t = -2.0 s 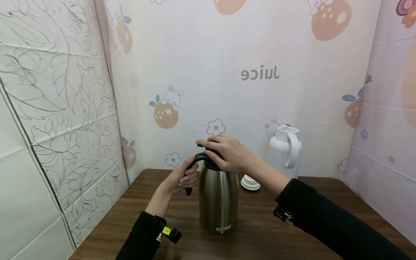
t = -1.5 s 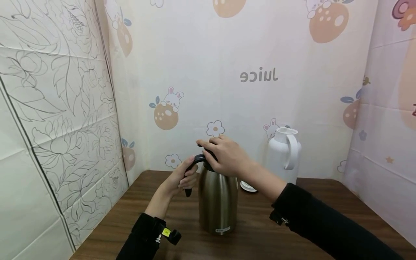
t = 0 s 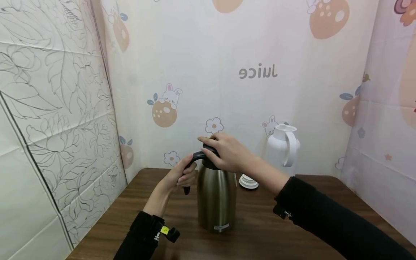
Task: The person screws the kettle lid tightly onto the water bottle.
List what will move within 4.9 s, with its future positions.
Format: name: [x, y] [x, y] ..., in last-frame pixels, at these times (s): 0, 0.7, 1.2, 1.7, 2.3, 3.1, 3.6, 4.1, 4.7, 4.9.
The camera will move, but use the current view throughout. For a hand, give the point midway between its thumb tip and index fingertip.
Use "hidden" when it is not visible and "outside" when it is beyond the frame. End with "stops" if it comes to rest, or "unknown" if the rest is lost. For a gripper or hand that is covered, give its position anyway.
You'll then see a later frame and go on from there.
right hand: [206, 145] [207, 143] [208, 148] [208, 148] [211, 145] [210, 148] [210, 147] [214, 147] [208, 149] [208, 148]

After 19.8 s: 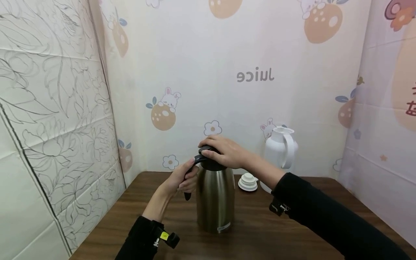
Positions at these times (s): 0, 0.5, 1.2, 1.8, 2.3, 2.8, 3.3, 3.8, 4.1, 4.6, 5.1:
left hand: [194, 169] [195, 169] [195, 170] [195, 170] [195, 169] [198, 172] [212, 183] [221, 186] stops
right hand: [205, 150] [207, 151] [206, 148] [216, 152] [222, 158] [223, 157] [228, 154] [229, 158] stops

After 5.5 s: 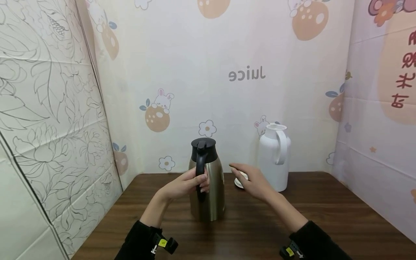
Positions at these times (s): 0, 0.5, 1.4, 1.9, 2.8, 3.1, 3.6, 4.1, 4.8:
stainless steel thermos kettle: [207, 185] [202, 179] [182, 165] [180, 164] stops
black kettle lid: [203, 144] [198, 140] [178, 132] [175, 130] stops
left hand: [211, 181] [208, 171] [187, 155] [182, 152] [175, 144] [182, 142] [210, 150] [221, 166] [223, 172]
right hand: [237, 168] [253, 176] [254, 179] [254, 179] [260, 176] [262, 175] [263, 175] [261, 175] [254, 175]

